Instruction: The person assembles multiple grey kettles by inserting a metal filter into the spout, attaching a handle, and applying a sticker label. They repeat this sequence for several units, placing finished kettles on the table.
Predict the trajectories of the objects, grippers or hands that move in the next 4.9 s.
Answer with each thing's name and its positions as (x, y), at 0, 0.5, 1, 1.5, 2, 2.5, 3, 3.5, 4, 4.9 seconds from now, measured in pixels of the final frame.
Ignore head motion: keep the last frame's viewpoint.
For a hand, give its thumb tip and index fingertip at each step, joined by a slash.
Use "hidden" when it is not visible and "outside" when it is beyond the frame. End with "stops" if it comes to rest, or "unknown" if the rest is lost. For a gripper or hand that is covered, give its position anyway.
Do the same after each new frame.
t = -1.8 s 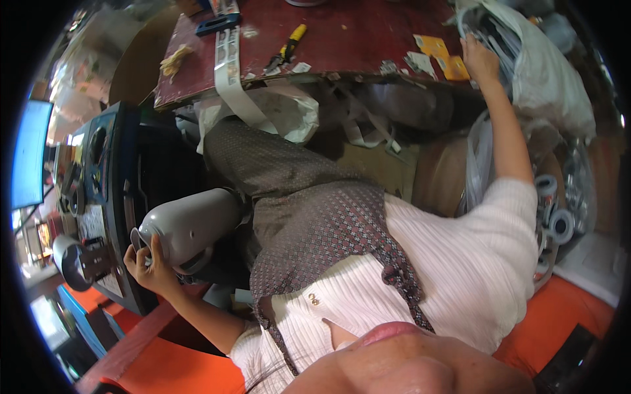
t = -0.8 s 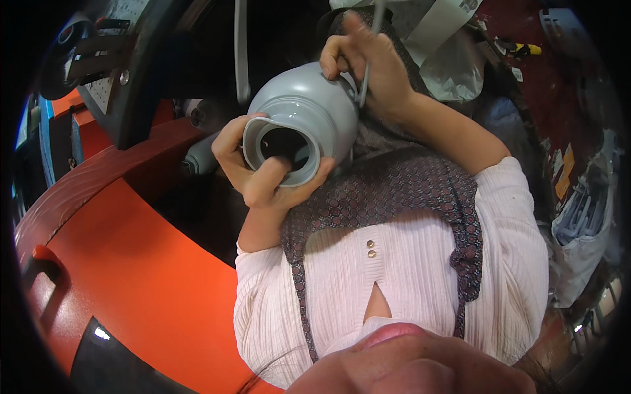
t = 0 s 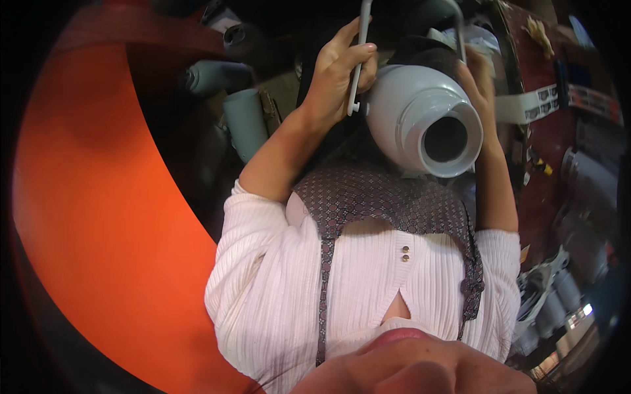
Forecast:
grey kettle body: (422, 118) (443, 118) (565, 221) (589, 232) hidden hidden hidden hidden hidden hidden
grey kettle body: (245, 123) (245, 123) (245, 123) (245, 123) (245, 123) (254, 124) (288, 61) (411, 80) (476, 82) (482, 76)
grey U-shaped handle: (363, 34) (411, 44) (589, 201) hidden hidden hidden hidden hidden hidden hidden
printed sticker label: hidden hidden hidden hidden hidden hidden hidden (499, 16) (466, 28) (468, 30)
left hand: (375, 51)/(368, 20) (406, 52)/(386, 6) (471, 152)/(491, 144) (437, 91)/(446, 87) (375, 105)/(386, 96) (259, 110)/(245, 106) unknown
right hand: (463, 60)/(465, 43) (499, 144)/(483, 83) (566, 279)/(572, 265) (589, 224)/(589, 243) (539, 115)/(538, 109) (525, 135)/(529, 129) (406, 81)/outside (508, 38)/(512, 26) (496, 37)/(488, 30) (493, 24)/(503, 21)

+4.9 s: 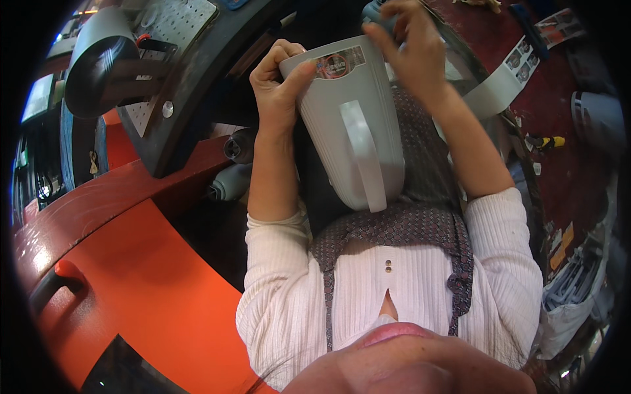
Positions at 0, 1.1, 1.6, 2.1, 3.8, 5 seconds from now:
grey kettle body: (347, 123) (403, 276) (402, 261) (417, 247) (324, 130) (401, 283)
yellow utility knife: (548, 142) (507, 163) (492, 202) (476, 235) hidden (546, 195)
grey plastic sprue: hidden (422, 196) (443, 212) (452, 234) hidden hidden
left hand: (311, 68)/(298, 74) (403, 227)/(450, 140) (423, 224)/(485, 153) (435, 237)/(481, 195) (268, 142)/(249, 155) (417, 227)/(409, 162)
right hand: (349, 37)/(360, 20) (507, 155)/(502, 137) (455, 192)/(461, 182) (472, 225)/(488, 221) (496, 43)/(495, 17) (437, 140)/(433, 135)

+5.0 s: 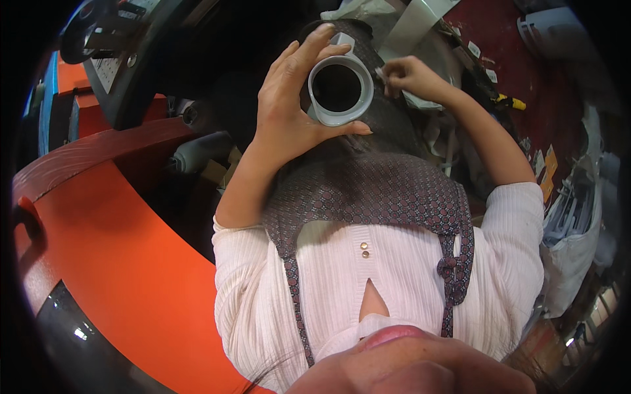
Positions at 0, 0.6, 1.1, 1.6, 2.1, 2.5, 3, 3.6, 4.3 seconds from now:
grey kettle body: (337, 91) (327, 71) (356, 78) (358, 94) (353, 80) outside (94, 47) (84, 49) hidden
grey kettle body: (87, 32) (87, 32) (87, 32) (87, 32) (87, 32) (87, 32) (65, 165) (84, 210) (191, 86)
small white sealing ring: (382, 76) (335, 80) hidden hidden hidden hidden hidden hidden hidden
left hand: (370, 128)/(331, 27) (367, 105)/outside (387, 105)/(329, 10) (396, 108)/(352, 17) (367, 99)/(335, 26) (45, 116)/(39, 128) (80, 181)/(70, 184) (125, 248)/(105, 250) (184, 229)/(129, 172)
right hand: (383, 79)/(380, 78) (362, 101)/(353, 91) (385, 100)/(379, 93) (385, 103)/(378, 98) (396, 116)/(367, 91) outside unknown

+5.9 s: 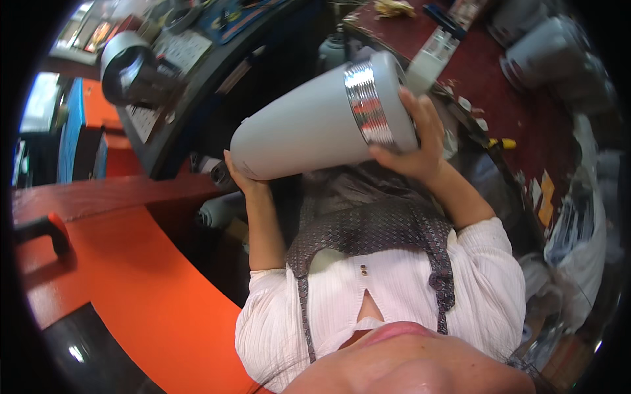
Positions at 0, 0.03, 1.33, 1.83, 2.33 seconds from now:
grey kettle body: (315, 123) (316, 124) (249, 126) (265, 121) (307, 163)
grey U-shaped handle: hidden hidden hidden (551, 165) (382, 123)
shiny metal base ring: (375, 104) (372, 107) (331, 127) hidden hidden
left hand: (231, 148)/(246, 132) (227, 151)/(242, 135) (197, 125)/(196, 108) (254, 111)/(241, 110) (334, 180)/(301, 189)
right hand: (383, 131)/(422, 81) (373, 141)/(407, 89) (573, 159)/(574, 175) (547, 176)/(550, 175) (384, 75)/(384, 104)

